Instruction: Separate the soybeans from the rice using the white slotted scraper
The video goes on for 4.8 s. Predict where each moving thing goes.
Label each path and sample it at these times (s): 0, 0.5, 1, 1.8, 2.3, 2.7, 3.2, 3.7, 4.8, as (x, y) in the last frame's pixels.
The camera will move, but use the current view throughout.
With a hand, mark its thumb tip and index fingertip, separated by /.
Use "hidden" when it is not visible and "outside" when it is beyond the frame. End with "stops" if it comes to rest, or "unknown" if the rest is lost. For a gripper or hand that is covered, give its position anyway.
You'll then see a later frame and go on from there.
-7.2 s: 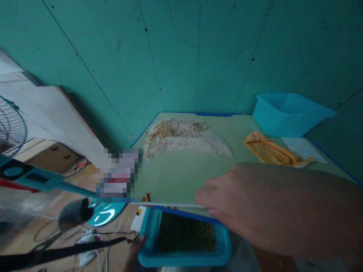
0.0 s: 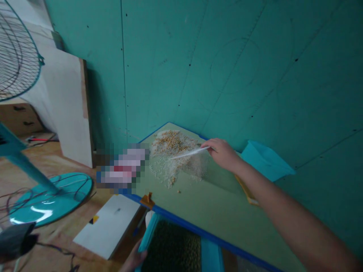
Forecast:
white slotted scraper: (189, 153) (184, 157) (192, 164) (192, 173) (196, 178) (198, 185) (191, 196) (195, 193) (184, 206)
teal tub of beans: hidden (179, 251) (176, 269) (181, 262) (184, 262) (186, 261) (188, 263) (187, 262) (179, 259)
right hand: (209, 149)/(199, 149) (205, 152)/(197, 154) (207, 160)/(200, 159) (209, 167)/(204, 167) (211, 170)/(206, 170) (206, 171)/(203, 171) (200, 180)/(198, 181) (203, 179)/(200, 174) (211, 222)/(198, 214)

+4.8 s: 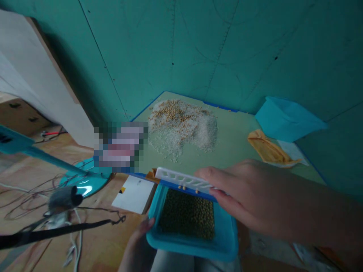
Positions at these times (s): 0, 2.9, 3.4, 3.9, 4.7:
white slotted scraper: (188, 181) (198, 148) (200, 146) (200, 155) (198, 161)
teal tub of beans: (192, 221) (191, 212) (188, 217) (189, 217) (190, 220)
pile of rice and soybeans: (181, 126) (168, 120) (167, 121) (168, 124) (168, 124)
right hand: (222, 195)/(207, 188) (214, 149)/(211, 150) (215, 146)/(210, 147) (215, 154)/(211, 157) (217, 164)/(211, 165)

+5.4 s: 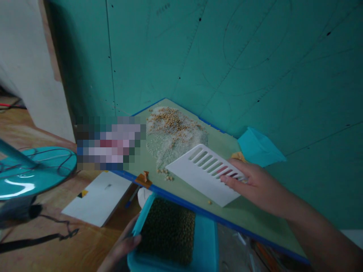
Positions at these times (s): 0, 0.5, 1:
white slotted scraper: (205, 175) (217, 177) (227, 179)
right hand: (222, 178)/(215, 177) (228, 170)/(225, 166) (238, 172)/(233, 166)

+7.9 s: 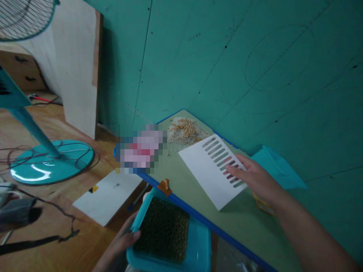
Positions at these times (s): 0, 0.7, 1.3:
white slotted scraper: (214, 171) (195, 157) (193, 158)
right hand: (225, 167)/(221, 164) (206, 160)/(202, 159) (206, 162)/(202, 159)

